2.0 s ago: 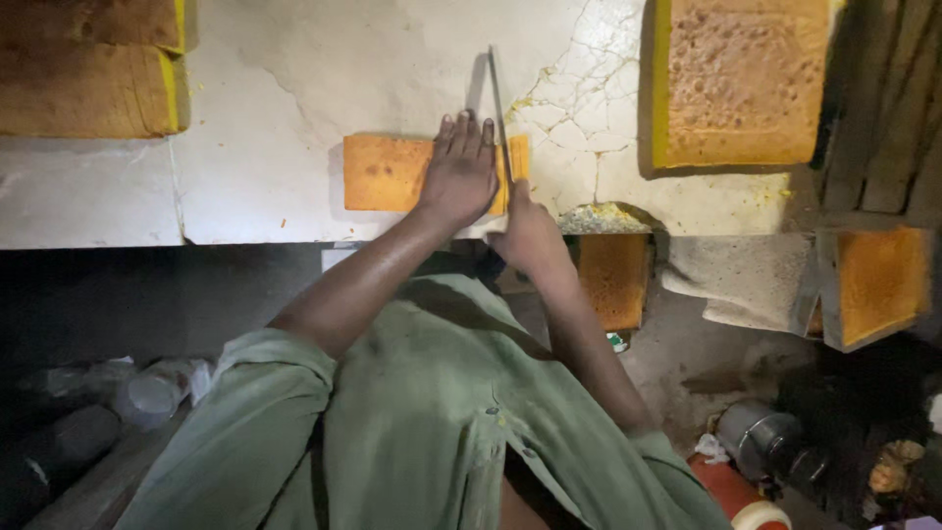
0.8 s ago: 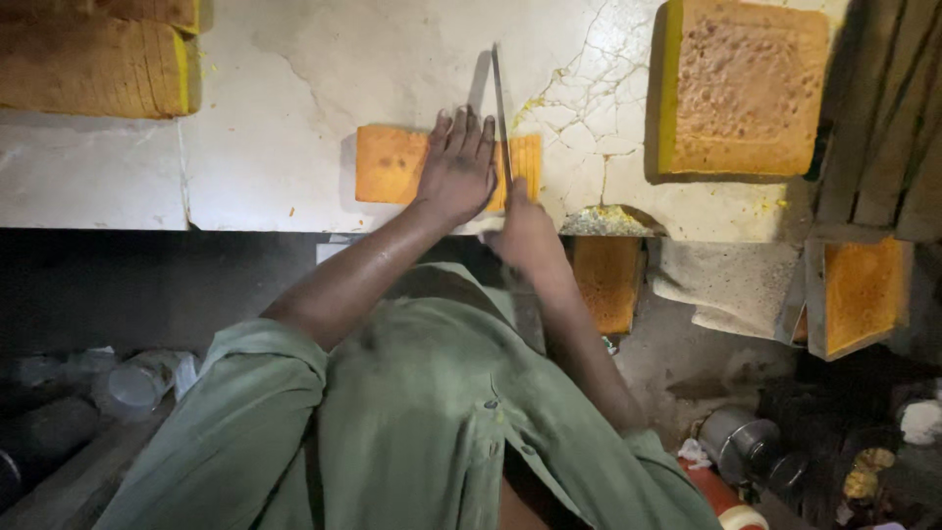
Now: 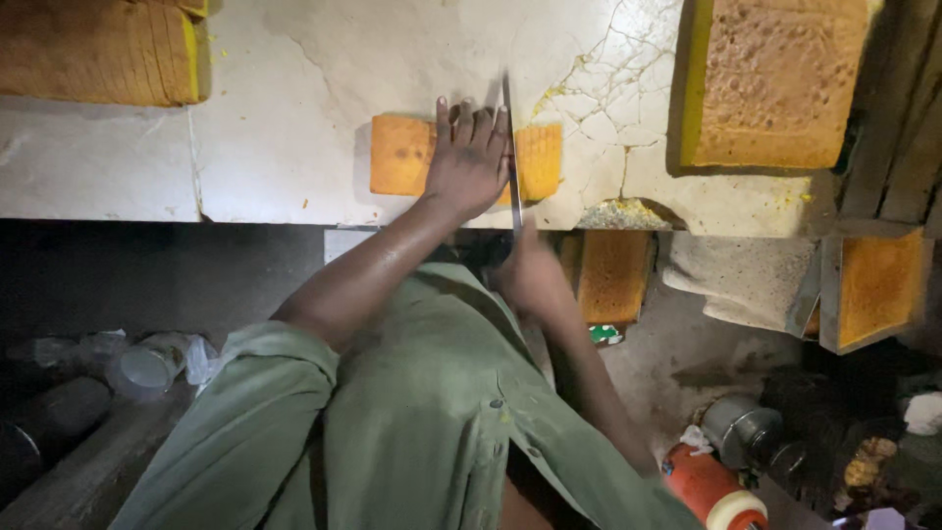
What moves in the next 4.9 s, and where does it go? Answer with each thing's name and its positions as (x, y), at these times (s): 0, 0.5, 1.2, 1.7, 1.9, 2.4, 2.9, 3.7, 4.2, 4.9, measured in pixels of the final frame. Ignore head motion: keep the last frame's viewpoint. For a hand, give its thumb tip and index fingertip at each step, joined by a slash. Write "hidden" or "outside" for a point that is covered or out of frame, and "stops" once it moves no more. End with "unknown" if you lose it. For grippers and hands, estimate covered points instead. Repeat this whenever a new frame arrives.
long knife with black handle: (515, 185) (506, 136) (507, 213) (496, 159) (498, 227) (499, 229) (486, 175) (482, 217) (487, 230) (471, 213)
left hand: (505, 161)/(497, 110) (502, 157)/(492, 105) (495, 162)/(486, 110) (489, 154)/(480, 103) (489, 161)/(479, 110) (484, 161)/(473, 109) (479, 157)/(468, 104) (473, 161)/(460, 107) (469, 163)/(457, 111) (461, 156)/(448, 107)
right hand: (495, 259)/(523, 220) (485, 234)/(518, 188) (480, 290)/(522, 223) (476, 255)/(507, 207) (485, 297)/(503, 250) (483, 300)/(513, 242) (463, 264)/(501, 213) (466, 299)/(494, 260) (456, 302)/(486, 251) (458, 276)/(480, 245)

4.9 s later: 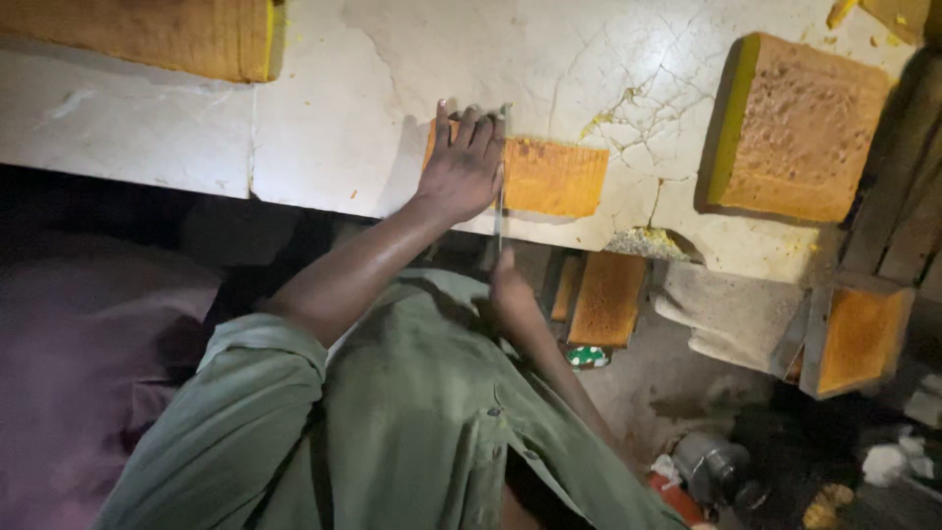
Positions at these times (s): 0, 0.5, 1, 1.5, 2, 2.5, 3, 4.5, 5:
long knife with black handle: (499, 224) (498, 199) (502, 151) (492, 198) (490, 234) (491, 231) (481, 136) (469, 232) (467, 233)
left hand: (500, 168)/(496, 119) (493, 155)/(491, 108) (492, 161)/(491, 109) (491, 168)/(488, 115) (486, 170)/(485, 118) (482, 166)/(480, 116) (472, 161)/(472, 108) (464, 159)/(461, 102) (456, 160)/(457, 105)
right hand: (479, 283)/(503, 255) (471, 273)/(509, 221) (470, 226)/(504, 181) (473, 267)/(507, 222) (457, 306)/(496, 255) (477, 281)/(500, 241) (454, 235)/(487, 191) (445, 296)/(478, 242) (432, 309)/(475, 254)

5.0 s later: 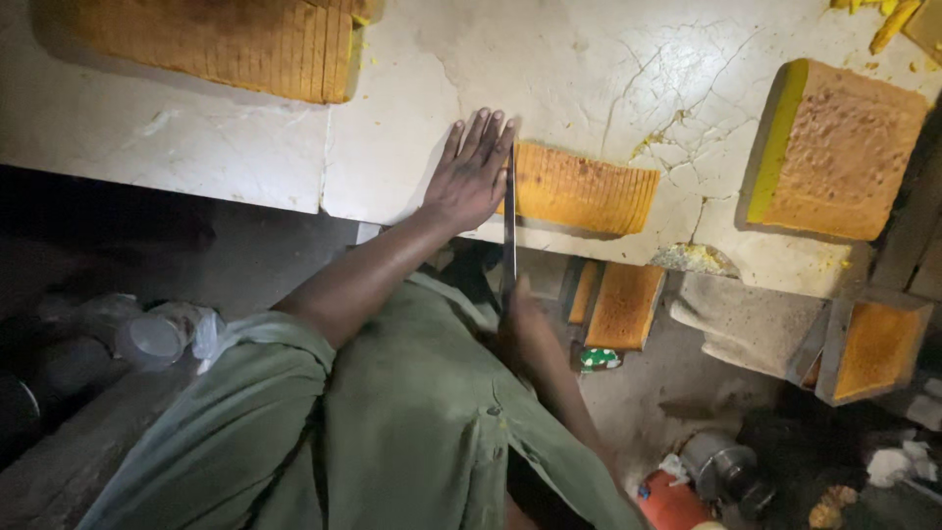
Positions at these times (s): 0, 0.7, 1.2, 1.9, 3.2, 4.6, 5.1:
long knife with black handle: (512, 244) (500, 207) (503, 169) (666, 175) outside outside outside
orange cake strip: (571, 188) (573, 189) (541, 174) stops
brown-crusted cake end piece: hidden hidden (488, 166) (480, 76) outside stops
left hand: (505, 174)/(509, 121) (495, 169)/(500, 119) (486, 155)/(474, 114) (494, 109)/(484, 82) (242, 45)/outside outside (374, 45)/outside
right hand: (476, 318)/(519, 265) (456, 286)/(498, 236) (483, 249)/(506, 223) (629, 240)/(641, 226) (479, 85)/(487, 40) outside outside

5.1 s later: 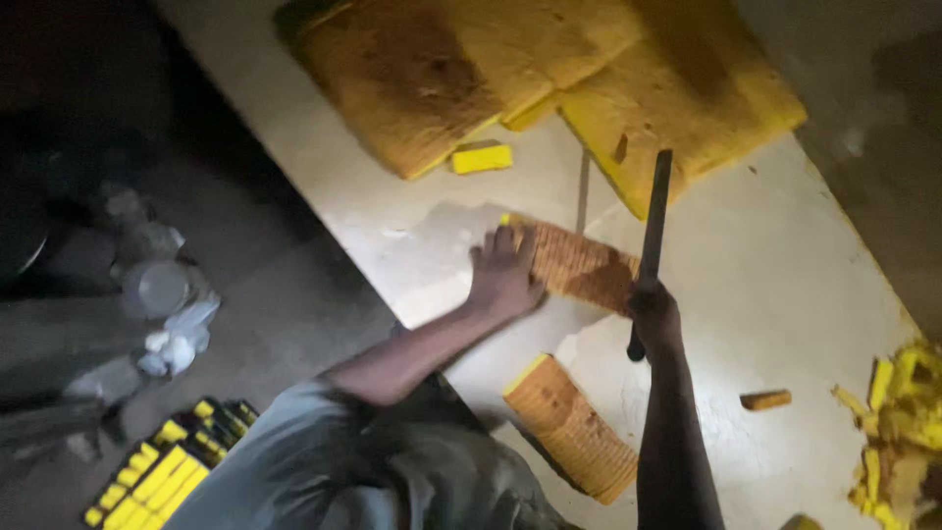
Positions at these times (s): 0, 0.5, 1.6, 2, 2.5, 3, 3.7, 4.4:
long knife with black handle: (651, 253) (401, 185) (630, 440) (636, 330) (613, 291) (620, 244) outside outside
orange cake strip: (574, 428) hidden (562, 399) (572, 290) (542, 264) (554, 200) hidden hidden
sliced orange cake strip: (574, 265) (352, 171) hidden hidden hidden hidden hidden hidden
small yellow cake slice: (481, 158) (481, 158) (481, 158) (481, 158) (488, 115) (449, 80) hidden hidden
left hand: (537, 282)/(528, 220) (305, 123)/(296, 75) (520, 415)/(547, 364) (524, 280)/(546, 226) (477, 140)/(485, 101) (524, 201)/(550, 153) (517, 498)/(545, 449) (757, 406)/(776, 376)
right hand: (625, 293)/(625, 285) (387, 240)/(401, 223) (593, 472)/(601, 466) (589, 367)/(599, 359) (575, 332)/(585, 316) (582, 290)/(592, 272) outside outside

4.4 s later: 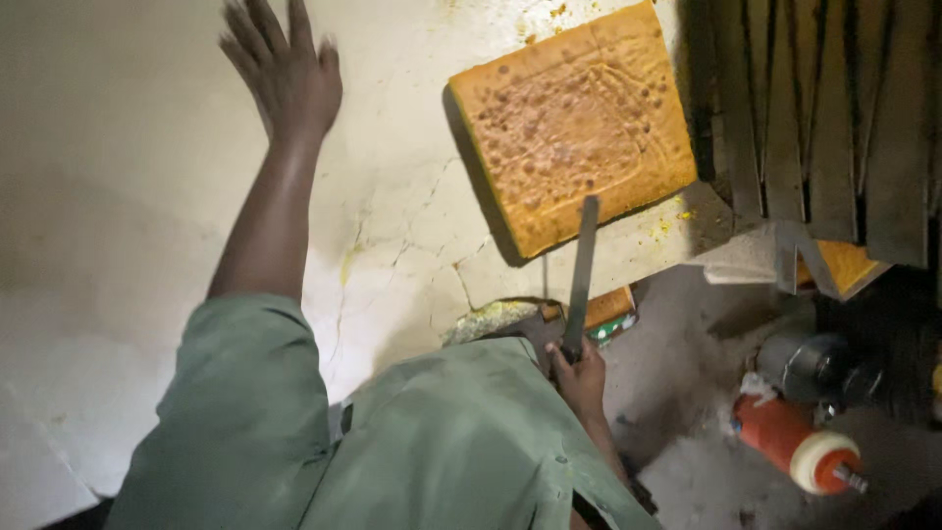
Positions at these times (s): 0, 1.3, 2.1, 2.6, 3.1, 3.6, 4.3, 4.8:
long knife with black handle: (580, 287) (429, 299) (420, 334) (466, 342) (375, 276) (399, 307) (389, 292) (405, 329)
left hand: (338, 45)/outside (391, 342)/(370, 274) (392, 316)/(364, 272) (306, 293)/(280, 261) (376, 301)/(350, 259) (379, 305)/(353, 264) stops
right hand: (549, 348)/(558, 347) (450, 362)/(452, 338) (438, 400)/(446, 359) (467, 396)/(476, 371) (405, 342)/(406, 307) (414, 373)/(421, 327) (400, 363)/(407, 313) (428, 399)/(432, 351)

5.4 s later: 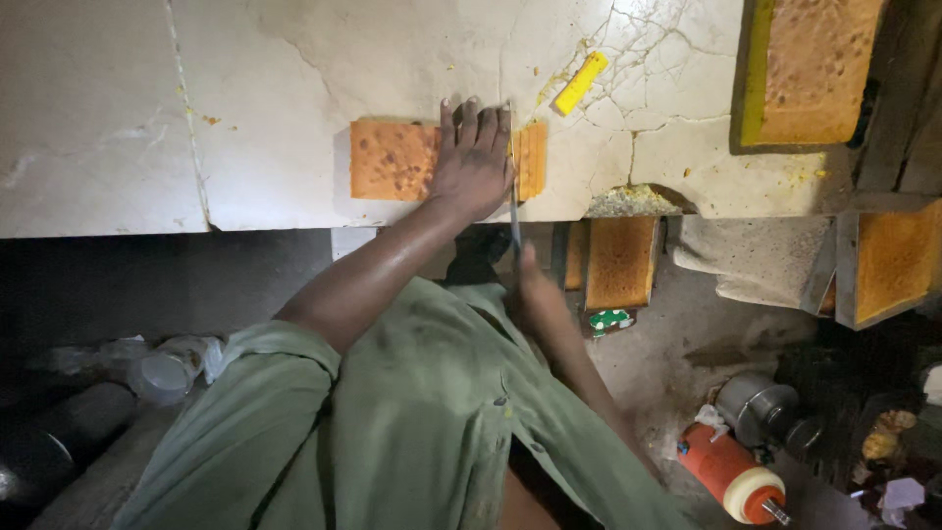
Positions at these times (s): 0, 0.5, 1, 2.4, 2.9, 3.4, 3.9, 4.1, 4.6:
long knife with black handle: (515, 215) (521, 230) (505, 144) (511, 235) (491, 158) (486, 137) (484, 169) (476, 134) (477, 147)
left hand: (510, 164)/(500, 110) (505, 162)/(496, 111) (498, 158)/(491, 105) (489, 163)/(480, 108) (484, 157)/(473, 103) (478, 155)/(467, 100) (474, 159)/(461, 102) (470, 154)/(460, 98) (466, 153)/(454, 99)
right hand: (508, 299)/(531, 245) (492, 311)/(528, 244) (488, 241)/(520, 191) (494, 293)/(516, 251) (469, 253)/(502, 202) (461, 224)/(496, 168) (465, 253)/(494, 209) (452, 235)/(485, 185) (454, 230)/(481, 183)

